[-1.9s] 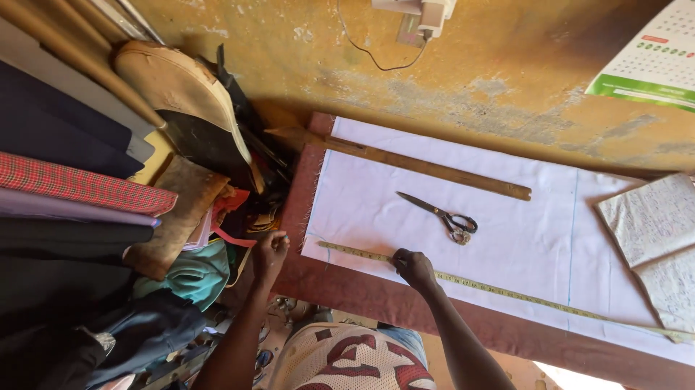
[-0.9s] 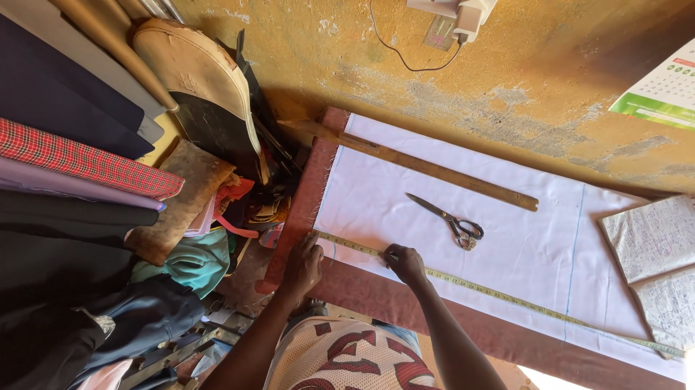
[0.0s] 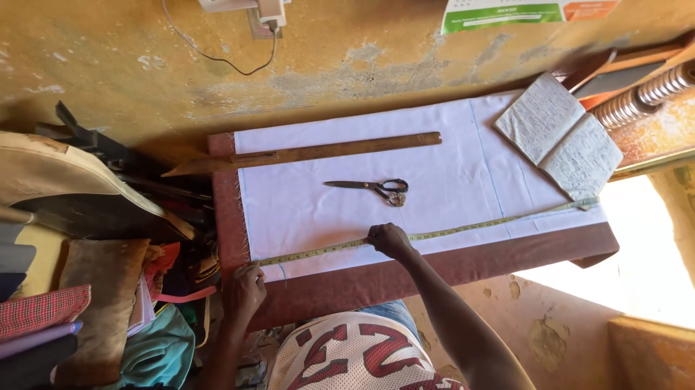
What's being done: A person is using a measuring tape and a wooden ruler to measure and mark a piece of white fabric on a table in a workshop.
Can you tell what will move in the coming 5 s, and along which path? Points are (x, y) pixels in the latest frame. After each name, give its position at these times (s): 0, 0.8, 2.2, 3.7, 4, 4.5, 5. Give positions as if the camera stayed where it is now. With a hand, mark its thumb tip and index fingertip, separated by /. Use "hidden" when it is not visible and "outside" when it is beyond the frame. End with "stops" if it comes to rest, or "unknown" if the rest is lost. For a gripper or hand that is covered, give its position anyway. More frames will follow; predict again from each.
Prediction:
left hand: (263, 278)/(262, 279) (259, 277)/(260, 268) (256, 275)/(260, 273) (254, 276)/(257, 261) (252, 276)/(258, 275) stops

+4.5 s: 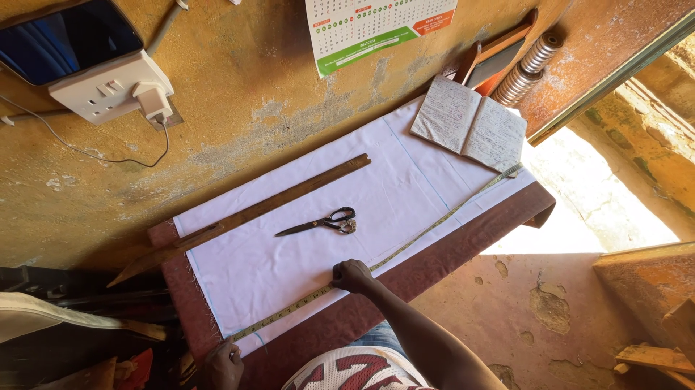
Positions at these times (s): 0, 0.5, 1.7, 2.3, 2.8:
left hand: (234, 351)/(239, 346) (235, 350)/(238, 345) (237, 348)/(233, 333) (240, 346)/(233, 331) (234, 350)/(238, 347)

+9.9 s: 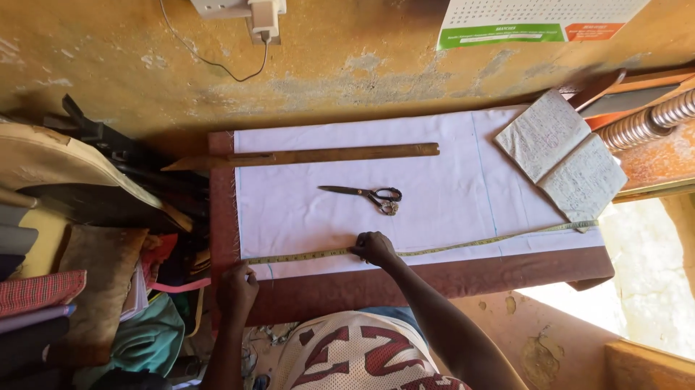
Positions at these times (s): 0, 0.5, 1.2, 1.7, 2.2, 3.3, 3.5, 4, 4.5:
left hand: (253, 276)/(253, 277) (255, 280)/(255, 282) (252, 280)/(251, 282) (249, 276)/(249, 280) (245, 269)/(246, 273) (334, 251)/(335, 250) (335, 252)/(335, 252) (336, 253)/(334, 254) (300, 219)/(297, 216)
right hand: (352, 250)/(358, 251) (342, 251)/(351, 252) (343, 250)/(347, 252) (343, 251)/(348, 252) (342, 251)/(348, 252) (339, 254)/(348, 253) (340, 253)/(347, 253) (341, 253)/(347, 252) (354, 229)/(354, 218)

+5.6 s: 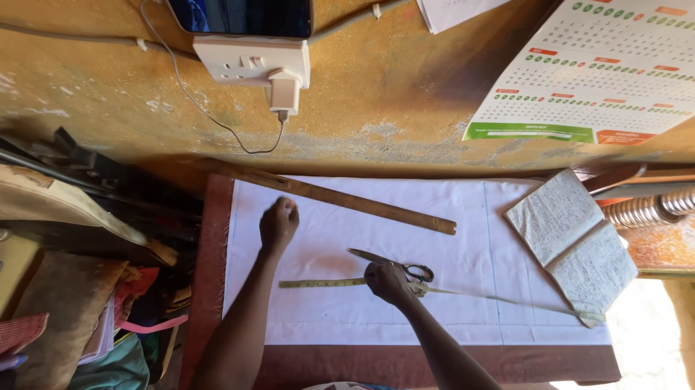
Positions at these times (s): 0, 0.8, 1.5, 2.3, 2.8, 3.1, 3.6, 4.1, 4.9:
yellow measuring tape: (430, 289) (390, 266) (389, 265) (403, 272) (408, 275) (406, 275) (413, 279) (412, 279) (399, 300)
left hand: (292, 209)/(290, 207) (247, 280)/(245, 278) (250, 267)/(246, 267) (243, 264)/(242, 265) (241, 263)/(241, 265) (241, 251)/(240, 248) (326, 241)/(328, 238) (327, 246)/(327, 243) (335, 306)/(336, 302)
right hand: (368, 278)/(366, 275) (327, 239)/(326, 236) (325, 240)/(324, 237) (335, 239)/(336, 236) (340, 244)/(342, 243) (336, 244)/(341, 243) (340, 246)/(342, 245) (331, 246)/(341, 246) (328, 274)/(324, 268)

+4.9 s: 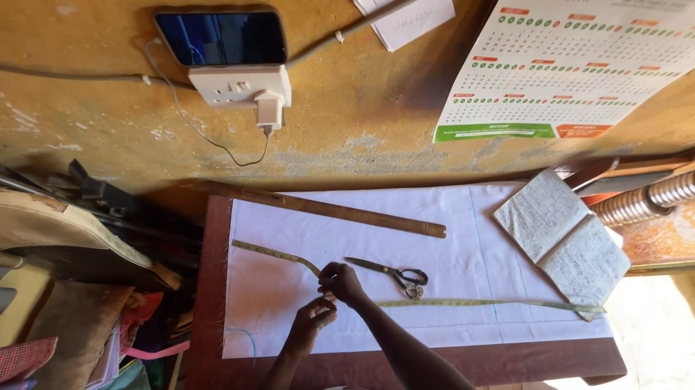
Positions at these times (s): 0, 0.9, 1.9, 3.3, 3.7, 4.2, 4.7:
yellow measuring tape: (396, 303) (441, 330) (439, 305) (411, 253) stops
long wooden ruler: (320, 208) (335, 208) (323, 298) (337, 301) stops
black tailor's scissors: (392, 271) (392, 271) (427, 261) (442, 274) stops
left hand: (335, 314)/(335, 310) (277, 205)/(278, 202) (306, 385)/(305, 382) outside stops
right hand: (327, 284)/(323, 279) (438, 303)/(437, 300) (425, 265)/(431, 258) (338, 273)/(334, 232) stops

